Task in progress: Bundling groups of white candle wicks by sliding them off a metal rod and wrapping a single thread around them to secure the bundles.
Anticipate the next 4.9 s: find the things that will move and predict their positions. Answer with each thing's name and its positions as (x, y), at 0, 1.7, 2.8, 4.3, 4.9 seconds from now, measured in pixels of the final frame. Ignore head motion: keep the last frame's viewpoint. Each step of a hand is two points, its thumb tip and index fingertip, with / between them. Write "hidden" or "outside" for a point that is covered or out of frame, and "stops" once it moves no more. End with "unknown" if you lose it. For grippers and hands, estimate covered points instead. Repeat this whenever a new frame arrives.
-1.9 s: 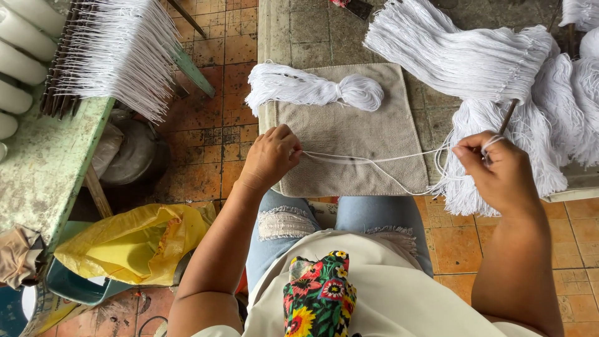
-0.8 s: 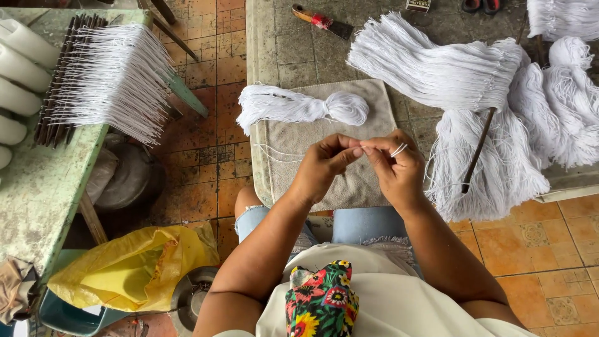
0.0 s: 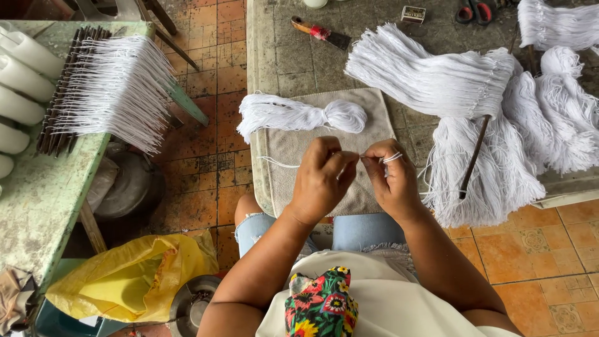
bunch of white wick strands: (374, 157) hidden (455, 107) (503, 138) (401, 157)
left hand: (354, 157)/(353, 156) (340, 124)/(341, 121) (334, 104)/(340, 101) (349, 107)/(356, 100) (299, 151)/(299, 156)

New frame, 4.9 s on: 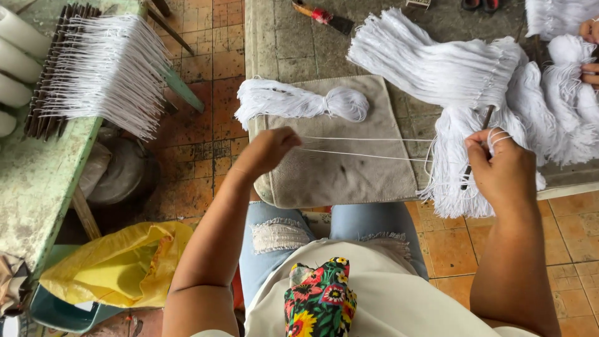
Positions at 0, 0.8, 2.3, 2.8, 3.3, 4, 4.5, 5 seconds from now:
bunch of white wick strands: (402, 149) (387, 162) (383, 159) (370, 182) (382, 158) (378, 158) (385, 167) (471, 164)
left hand: (299, 141)/(299, 146) (306, 154)/(305, 151) (371, 163)/(371, 154) (369, 183)/(373, 175) (356, 153)/(358, 151) (361, 161)/(361, 156) (369, 180)/(374, 181) (350, 152)/(352, 153)
right hand: (472, 145)/(471, 146) (477, 151)/(473, 153) (370, 156)/(384, 137) (360, 169)/(348, 172) (367, 158)/(366, 159) (398, 146)/(391, 157) (349, 189)/(362, 127) outside

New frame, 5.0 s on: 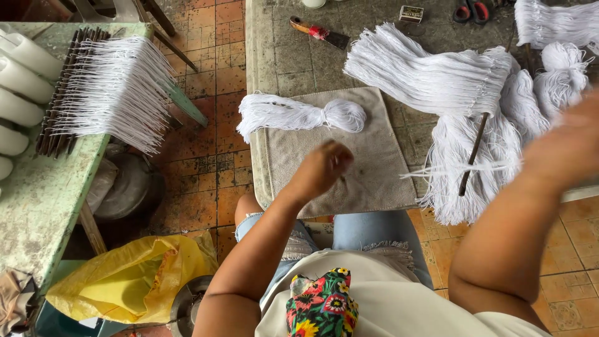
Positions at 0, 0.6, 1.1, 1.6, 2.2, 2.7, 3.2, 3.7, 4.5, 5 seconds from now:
bunch of white wick strands: (468, 168) (381, 118) (547, 160) (404, 152) (401, 180) (391, 182) (430, 151) (385, 158) (362, 184) (375, 155)
left hand: (347, 160)/(350, 161) (340, 135)/(329, 104) (338, 130)/(330, 104) (351, 152)/(351, 160) (288, 152)/(286, 152) (311, 177)/(309, 174) (297, 166)/(294, 163) (322, 149)/(327, 135) (354, 170)/(356, 165) (352, 160)/(349, 156)
right hand: outside (363, 125)/(364, 122) (527, 121)/(520, 123) (426, 146)/(423, 147) (478, 164)/(474, 167) (463, 164)/(462, 168) (562, 153)/(572, 129) (354, 161)/(367, 130) (349, 166)/(351, 172) (359, 153)/(359, 153)

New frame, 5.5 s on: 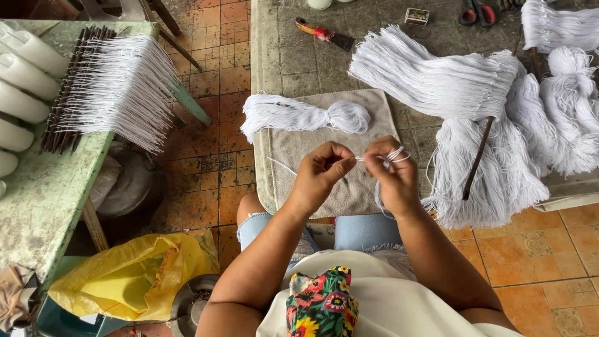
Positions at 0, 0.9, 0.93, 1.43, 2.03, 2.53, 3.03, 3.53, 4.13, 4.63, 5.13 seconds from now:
bunch of white wick strands: (376, 159) (517, 155) (522, 159) (379, 119) (379, 118) (405, 116) (497, 141) (407, 156) (394, 172) (390, 172) (436, 152)
left hand: (356, 161)/(353, 159) (347, 138)/(348, 140) (346, 133)/(347, 134) (337, 116)/(341, 110) (334, 116)/(341, 111) (332, 116)/(335, 99) (347, 117)/(351, 102) (322, 152)/(320, 159) (310, 157)/(308, 154) (310, 169)/(305, 168) (293, 160)/(291, 155)
right hand: (367, 156)/(365, 158) (598, 144)/(587, 154) (563, 140)/(555, 149) (360, 129)/(364, 128) (360, 131)/(365, 129) (426, 108)/(428, 107) (472, 140)/(473, 137) (467, 151)/(467, 153) (483, 162)/(481, 164) (474, 158)/(472, 159) (546, 150)/(573, 134)

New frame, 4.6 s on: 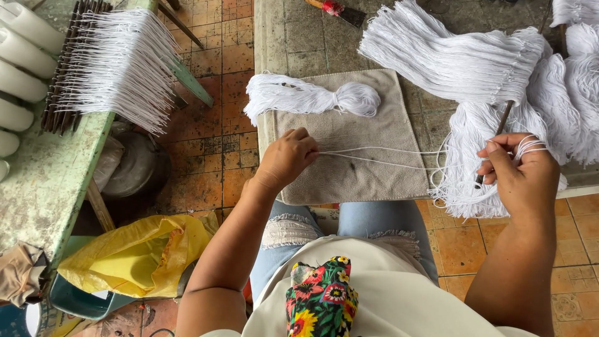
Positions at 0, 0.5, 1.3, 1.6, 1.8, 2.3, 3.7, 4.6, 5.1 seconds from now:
bunch of white wick strands: (402, 157) (453, 137) (402, 157) (387, 161) (380, 179) (404, 149) (395, 167) (484, 107) (384, 107)
left hand: (317, 152)/(312, 152) (301, 143)/(298, 138) (380, 156)/(379, 149) (382, 154)/(381, 151) (383, 167)/(385, 160) (374, 148)/(374, 146) (399, 156)/(400, 152) (360, 109)/(355, 105) (357, 99)/(355, 102)
right hand: (494, 144)/(492, 144) (576, 136)/outside (384, 151)/(401, 127) (395, 143)/(382, 141) (375, 156)/(365, 156) (382, 145)/(382, 146) (381, 193)/(384, 165) (453, 99)/(459, 85) (364, 112)/(366, 109)

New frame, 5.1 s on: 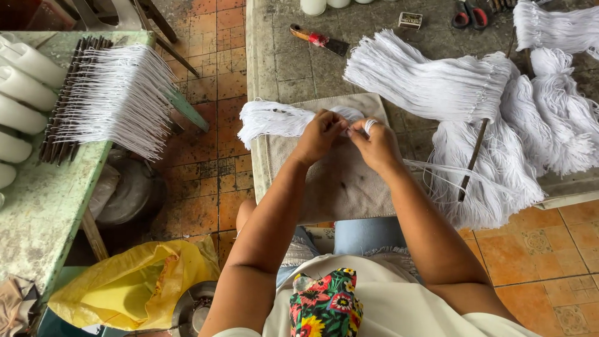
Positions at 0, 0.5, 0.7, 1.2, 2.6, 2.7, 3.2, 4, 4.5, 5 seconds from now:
bunch of white wick strands: (371, 126) (389, 122) (387, 125) (385, 131) (406, 176) (406, 177) (397, 180) (404, 149) (386, 168) (365, 188)
left hand: (345, 120)/(343, 123) (341, 116)/(345, 114) (341, 118)/(346, 115) (344, 116)/(344, 106) (282, 158)/(280, 157) (296, 162)/(295, 159) (308, 176)/(306, 176) (269, 151)/(265, 148) (359, 168)/(357, 163) (354, 168)/(354, 163)
right hand: (352, 132)/(353, 129) (371, 131)/(372, 129) (369, 137)/(371, 134) (383, 133)/(383, 129) (484, 171)/(483, 174) (484, 172)/(481, 175) (478, 171)/(474, 174) (448, 145)/(474, 123) (362, 163)/(377, 139) (358, 167)/(356, 164)

